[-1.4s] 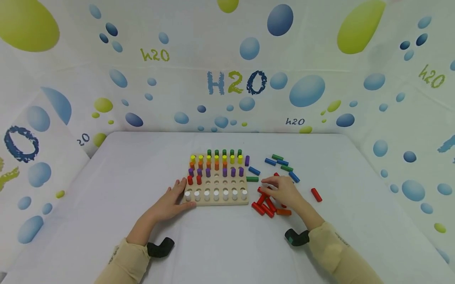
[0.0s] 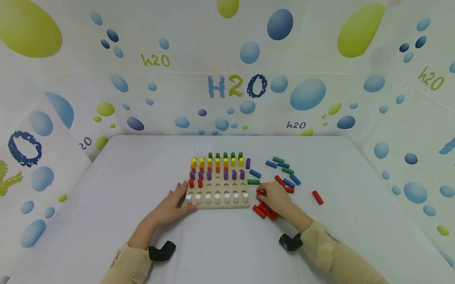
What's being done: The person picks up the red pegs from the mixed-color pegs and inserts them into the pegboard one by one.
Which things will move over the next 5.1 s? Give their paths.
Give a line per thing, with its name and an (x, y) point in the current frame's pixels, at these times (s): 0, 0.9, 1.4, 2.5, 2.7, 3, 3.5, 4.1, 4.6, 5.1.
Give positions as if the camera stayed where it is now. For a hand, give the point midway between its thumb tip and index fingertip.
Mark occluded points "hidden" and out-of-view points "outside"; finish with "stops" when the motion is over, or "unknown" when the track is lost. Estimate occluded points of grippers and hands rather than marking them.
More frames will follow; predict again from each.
red wooden peg: (262, 192) (267, 188) (271, 187) (249, 178) (243, 178) (234, 177) (223, 179) (214, 178) (210, 180) (211, 181)
right hand: (250, 195) (259, 189) (264, 185) (242, 176) (237, 174) (229, 173) (216, 176) (207, 176) (203, 177) (203, 178)

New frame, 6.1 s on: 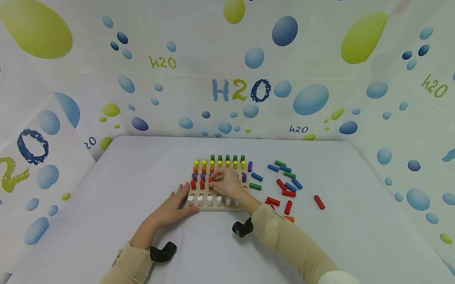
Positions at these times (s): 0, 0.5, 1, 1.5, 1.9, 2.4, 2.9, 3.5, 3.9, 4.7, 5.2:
right hand: (204, 181) (203, 184) (205, 182) (214, 181) (227, 183) (245, 187) (256, 191) (262, 197) stops

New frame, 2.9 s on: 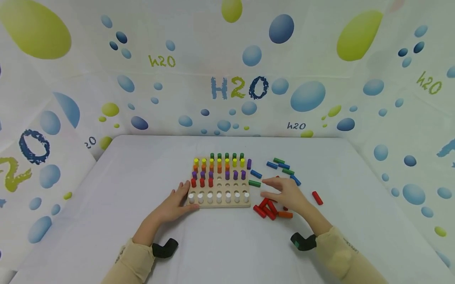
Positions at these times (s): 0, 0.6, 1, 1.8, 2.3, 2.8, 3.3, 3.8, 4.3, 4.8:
red wooden peg: (271, 200) (271, 200) (271, 200) (271, 195) (270, 195) (270, 195) (269, 194) (271, 191) (267, 187) (260, 183)
red wooden peg: (264, 204) (264, 204) (264, 204) (264, 204) (261, 199) (254, 196) stops
right hand: (255, 187) (261, 194) (261, 195) (262, 195) (260, 197) (260, 198) (261, 195) (264, 190) (260, 184) (253, 180)

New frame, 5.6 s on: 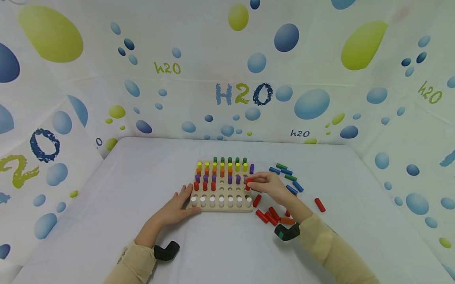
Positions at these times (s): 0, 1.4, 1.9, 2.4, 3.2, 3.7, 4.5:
red wooden peg: (248, 184) (230, 180) (224, 180) (222, 184) stops
right hand: (241, 181) (223, 177) (217, 177) (214, 180) (215, 183) (215, 183) (228, 183)

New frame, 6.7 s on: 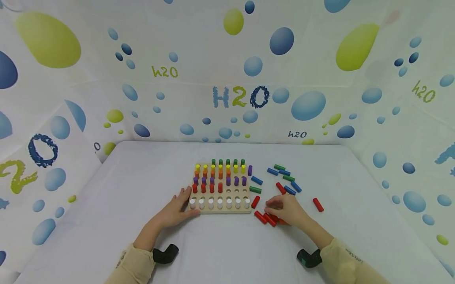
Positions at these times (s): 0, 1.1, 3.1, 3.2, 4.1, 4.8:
red wooden peg: (273, 216) (270, 211) (271, 209) (272, 207) (265, 199) (254, 194)
right hand: (259, 207) (260, 212) (265, 207) (267, 205) (261, 198) (250, 192)

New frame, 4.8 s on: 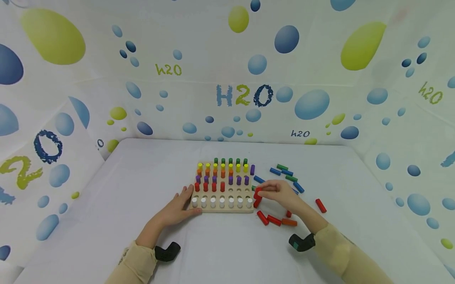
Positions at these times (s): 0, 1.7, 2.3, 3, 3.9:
red wooden peg: (257, 193) (232, 186) stops
right hand: (253, 191) (226, 184) (225, 184) (224, 188) (238, 188)

